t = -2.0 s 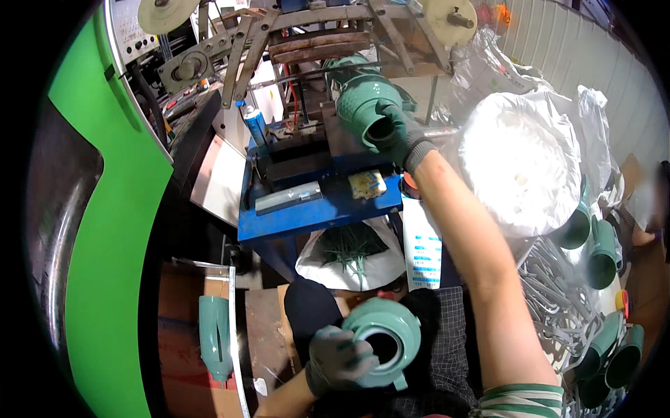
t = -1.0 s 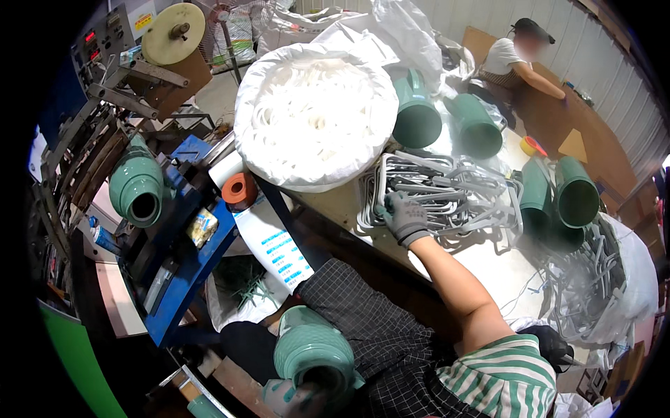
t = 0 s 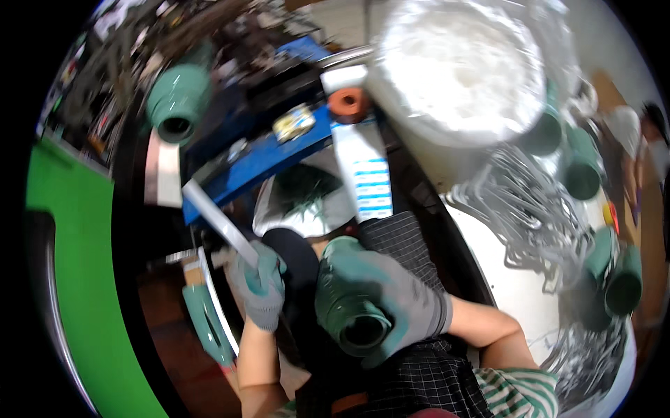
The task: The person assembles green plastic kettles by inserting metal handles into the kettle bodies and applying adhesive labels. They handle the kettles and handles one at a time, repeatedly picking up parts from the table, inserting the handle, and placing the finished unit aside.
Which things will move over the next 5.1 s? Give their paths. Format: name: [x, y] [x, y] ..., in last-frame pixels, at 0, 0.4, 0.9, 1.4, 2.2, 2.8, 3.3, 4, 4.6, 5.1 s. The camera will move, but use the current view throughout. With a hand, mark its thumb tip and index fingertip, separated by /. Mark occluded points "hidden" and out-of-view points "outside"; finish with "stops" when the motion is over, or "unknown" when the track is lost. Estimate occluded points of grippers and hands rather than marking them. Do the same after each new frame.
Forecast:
green plastic kettle body: [351, 296] [360, 293] [387, 297] [348, 325] [313, 315] [618, 190] [614, 210] [607, 237] stops
green plastic kettle body: [207, 322] [207, 322] [207, 322] [207, 322] [207, 322] [207, 322] [207, 322] [208, 319] [323, 308] [337, 299]
grey U-shaped handle: [218, 219] [244, 178] [319, 197] [288, 221] [338, 241] [657, 187] hidden hidden hidden hidden
left hand: [272, 254]/[271, 255] [286, 245]/[286, 244] [324, 247]/[333, 240] [288, 300]/[290, 303] [284, 331]/[286, 312] [266, 279]/[270, 250] [334, 274]/[321, 258] [229, 336]/[219, 336] [321, 331]/[318, 292] [354, 312]/[352, 294]
right hand: [363, 352]/[337, 290] [367, 338]/[361, 316] [398, 349]/[398, 269] [370, 245]/[362, 218] [381, 253]/[390, 231] [628, 225]/[624, 209] [531, 236]/[547, 219] [389, 298]/[385, 284] [372, 264]/[341, 275] [340, 310]/[335, 268]

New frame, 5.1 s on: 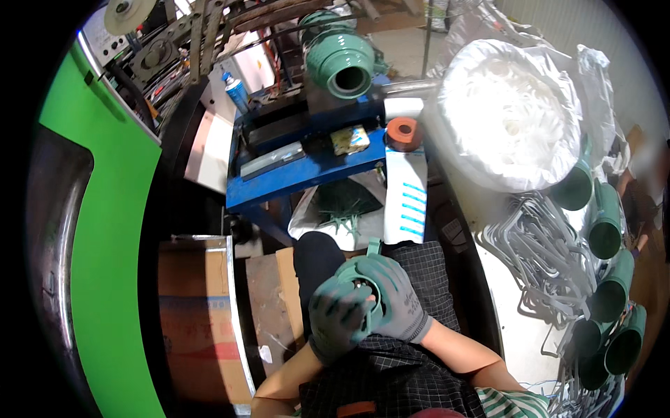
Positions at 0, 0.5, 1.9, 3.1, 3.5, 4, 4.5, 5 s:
green plastic kettle body: [363, 293] [347, 248] [382, 291] [362, 271] [371, 282] stops
small blue and white label: hidden hidden hidden hidden hidden hidden [401, 190] [366, 229]
left hand: [372, 312]/[375, 294] [355, 267]/[321, 249] [385, 304]/[367, 266] [358, 292]/[345, 266] [353, 288]/[358, 279] [367, 245]/[368, 230] [400, 189]/[399, 181] [362, 234]/[360, 229]
right hand: [361, 307]/[366, 268] [342, 274]/[349, 233] [475, 124]/[474, 117] [352, 299]/[350, 285] [364, 311]/[361, 302] [418, 198]/[416, 198] [409, 195]/[411, 188] [453, 230]/[450, 223]

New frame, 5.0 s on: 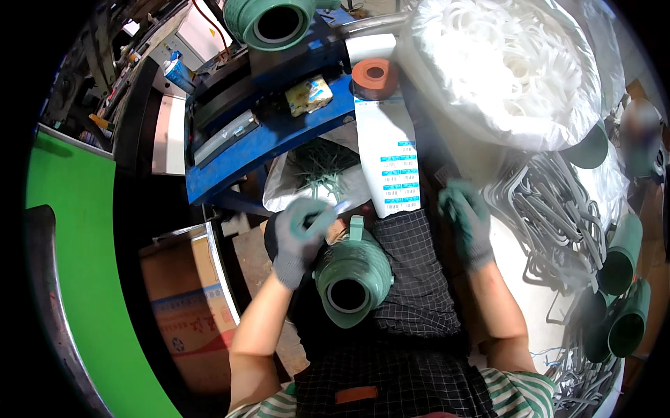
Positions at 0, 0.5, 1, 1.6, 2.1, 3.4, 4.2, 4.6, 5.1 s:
green plastic kettle body: [270, 19] [270, 19] [270, 19] [270, 19] [284, 54] [355, 291] [372, 291] stops
green plastic kettle body: [353, 278] [362, 268] [351, 268] [399, 273] [563, 136] [200, 5] stops
grey U-shaped handle: hidden hidden hidden hidden hidden hidden [519, 181] [552, 172] [619, 177]
small blue and white label: [340, 207] [406, 302] [303, 244] hidden hidden hidden hidden hidden hidden
left hand: [336, 214]/[333, 208] [381, 301]/[378, 292] [299, 255]/[292, 256] [318, 195]/[293, 164] [332, 183]/[329, 161] [340, 330]/[332, 324] [350, 328]/[347, 326] [350, 330]/[347, 323] [326, 326]/[332, 317]
right hand: [449, 196]/[444, 186] [442, 328]/[432, 285] [418, 342]/[447, 272] [485, 346]/[482, 264] [579, 270]/[560, 224] [393, 162]/[404, 145] [509, 211]/[516, 198] [538, 203]/[541, 200] [589, 192]/[586, 189]

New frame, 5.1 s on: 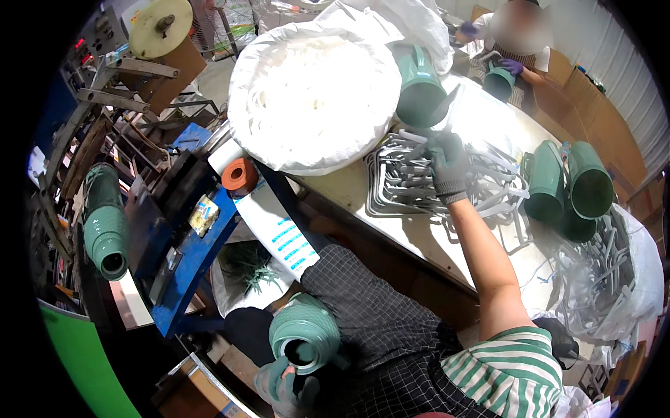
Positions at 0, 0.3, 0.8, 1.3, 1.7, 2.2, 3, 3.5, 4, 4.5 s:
green plastic kettle body: [304, 332] [304, 332] [297, 337] [302, 342] [319, 334] [321, 334] [347, 323] [345, 345] [326, 359] [309, 360]
grey U-shaped handle: [452, 107] [449, 135] [193, 328] [180, 333] [186, 314] [195, 305] [238, 259] [253, 268] [237, 307] [258, 354]
left hand: [303, 380]/[290, 367] [273, 365]/[245, 353] [254, 357]/[257, 357] [238, 356]/[244, 353] [234, 349]/[252, 353] [237, 339]/[256, 345] [264, 297]/[273, 290] [274, 330]/[285, 321] [272, 383]/[258, 361] [365, 404]/[350, 393]
right hand: [434, 142]/[432, 141] [385, 227]/[385, 222] [320, 378]/[269, 342] [321, 380]/[273, 347] [335, 364]/[297, 323] [336, 353]/[307, 316] [372, 357]/[342, 282] [330, 325]/[311, 293] [306, 312]/[292, 310] [312, 336]/[298, 318]

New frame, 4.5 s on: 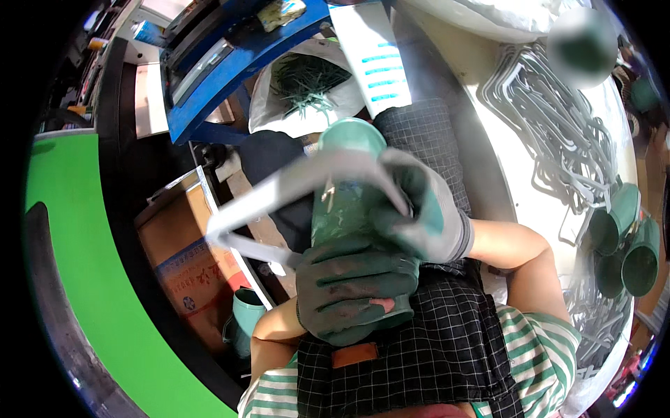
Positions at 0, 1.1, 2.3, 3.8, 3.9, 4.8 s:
green plastic kettle body: [246, 322] [246, 322] [229, 238] [257, 119] [251, 116] [346, 187]
left hand: [389, 309]/[389, 292] [248, 217]/[240, 208] [227, 279]/[239, 246] [314, 160]/[231, 137] [310, 148]/[215, 129] [384, 224]/[336, 171]
right hand: [375, 189]/[369, 155] [614, 105]/[625, 100] [367, 121]/[363, 59] [286, 161]/[261, 101] [281, 150]/[255, 92] outside

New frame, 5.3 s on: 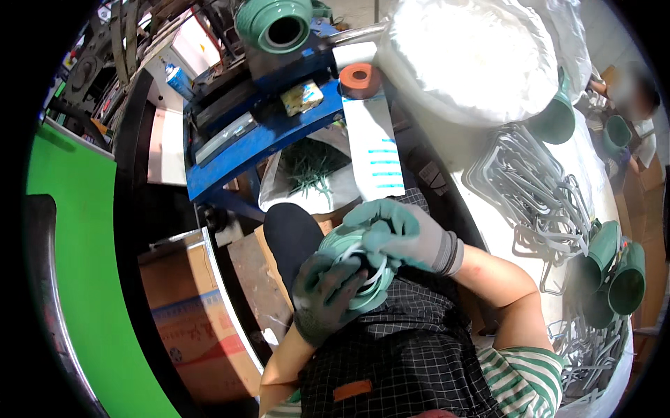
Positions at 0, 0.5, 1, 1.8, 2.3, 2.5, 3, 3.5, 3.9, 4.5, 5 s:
green plastic kettle body: [274, 21] [274, 21] [274, 21] [274, 21] [274, 21] [274, 21] [274, 21] [274, 21] [274, 21] [274, 21] [285, 61]
green plastic kettle body: [354, 266] [341, 249] [339, 244] [350, 247] [350, 247] [350, 247] [379, 253] [347, 249] [341, 254] [379, 229] [483, 88]
white plastic ring: [363, 265] [338, 270] [340, 263] [344, 252] [344, 252] [344, 252] [409, 269] hidden hidden hidden hidden
small blue and white label: hidden hidden hidden hidden [374, 135] [370, 134] [350, 227] [299, 227] [300, 229] hidden hidden
left hand: [368, 289]/[358, 275] [345, 287]/[334, 270] [324, 261]/[323, 240] [339, 229]/[336, 215] [374, 136]/[370, 126] [367, 139]/[364, 133] [344, 236]/[339, 231] [285, 233]/[289, 229] [295, 235]/[288, 232] [305, 176]/[284, 158] [341, 170]/[331, 144]
right hand: [366, 240]/[350, 218] [362, 291]/[350, 272] [340, 275]/[331, 259] [393, 162]/[405, 145] [378, 141]/[377, 136] [366, 143]/[369, 143] [428, 254]/[406, 261] [430, 316]/[432, 240] [420, 324]/[427, 249] [476, 287]/[465, 232] [558, 204]/[535, 181]

